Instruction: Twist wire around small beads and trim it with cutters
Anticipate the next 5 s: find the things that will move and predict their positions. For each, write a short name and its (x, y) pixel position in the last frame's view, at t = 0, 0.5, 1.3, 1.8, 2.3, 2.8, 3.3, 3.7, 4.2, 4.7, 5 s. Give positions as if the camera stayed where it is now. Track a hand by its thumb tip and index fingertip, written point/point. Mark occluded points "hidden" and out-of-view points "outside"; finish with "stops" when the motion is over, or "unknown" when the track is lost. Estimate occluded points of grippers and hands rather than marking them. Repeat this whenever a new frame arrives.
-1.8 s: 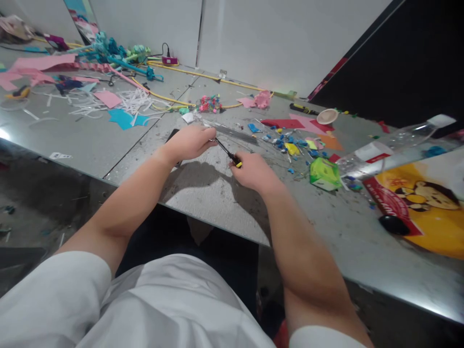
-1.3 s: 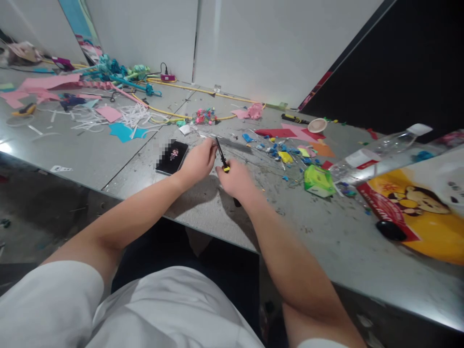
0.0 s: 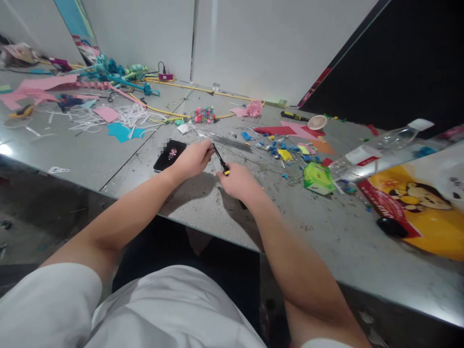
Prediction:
black and yellow cutters: (226, 170) (228, 173) (240, 166) (267, 181) stops
thin wire with small beads: (212, 146) (210, 150) (217, 155) (220, 153) (221, 157) (220, 157) (221, 157) (220, 156) (220, 154) stops
left hand: (214, 152)/(212, 158) (207, 154)/(202, 159) (217, 152)/(215, 149) (224, 155)/(215, 153) (223, 158)/(216, 155) (223, 160)/(223, 154) (221, 162)/(226, 153) (221, 162)/(224, 154) (219, 159)/(223, 153) (220, 160)/(221, 150) (220, 162)/(219, 151)
right hand: (218, 173)/(218, 176) (218, 177)/(219, 181) (230, 168)/(245, 164) (218, 153)/(215, 155) (221, 154)/(217, 155) (219, 157)/(219, 158) (216, 154)/(221, 156) (216, 148)/(222, 154) (216, 148)/(220, 151) (217, 149)/(217, 154) (215, 149)/(218, 149)

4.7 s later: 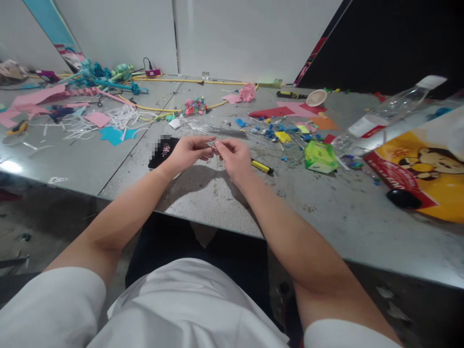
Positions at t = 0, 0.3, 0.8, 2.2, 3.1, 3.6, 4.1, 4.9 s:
left hand: (214, 151)/(215, 141) (214, 153)/(213, 142) (213, 158)/(216, 142) (211, 159)/(214, 145) (210, 159)/(209, 149) (210, 159)/(209, 150) (210, 160)/(209, 151) (211, 158)/(207, 156)
right hand: (209, 140)/(211, 146) (207, 140)/(211, 140) (211, 140)/(212, 141) (210, 144)/(213, 148) (215, 145)/(217, 148) (214, 146)/(215, 149) (216, 147)/(217, 149) (207, 150)/(211, 151)

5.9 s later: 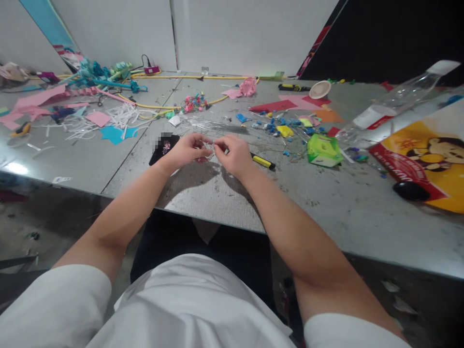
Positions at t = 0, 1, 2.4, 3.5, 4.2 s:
left hand: (218, 154)/(210, 147) (211, 156)/(209, 150) (209, 158)/(207, 153) (215, 155)/(208, 151) (216, 153)/(207, 150)
right hand: (211, 146)/(212, 150) (211, 152)/(211, 157) (208, 149)/(209, 157) (203, 145)/(214, 149) (202, 144)/(215, 148)

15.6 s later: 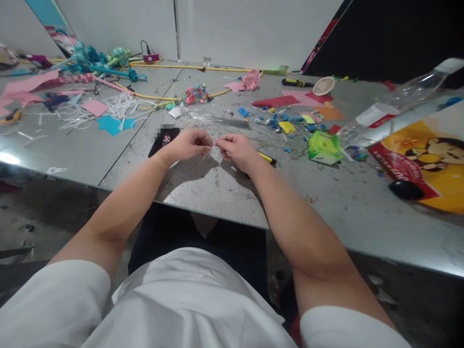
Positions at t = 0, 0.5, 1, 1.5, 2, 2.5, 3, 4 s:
right hand: (203, 137)/(218, 146) (204, 137)/(217, 146) (212, 146)/(217, 149) (213, 148)/(217, 152) (211, 150)/(214, 152) (209, 148)/(214, 151) (208, 145)/(211, 148) (203, 142)/(213, 151)

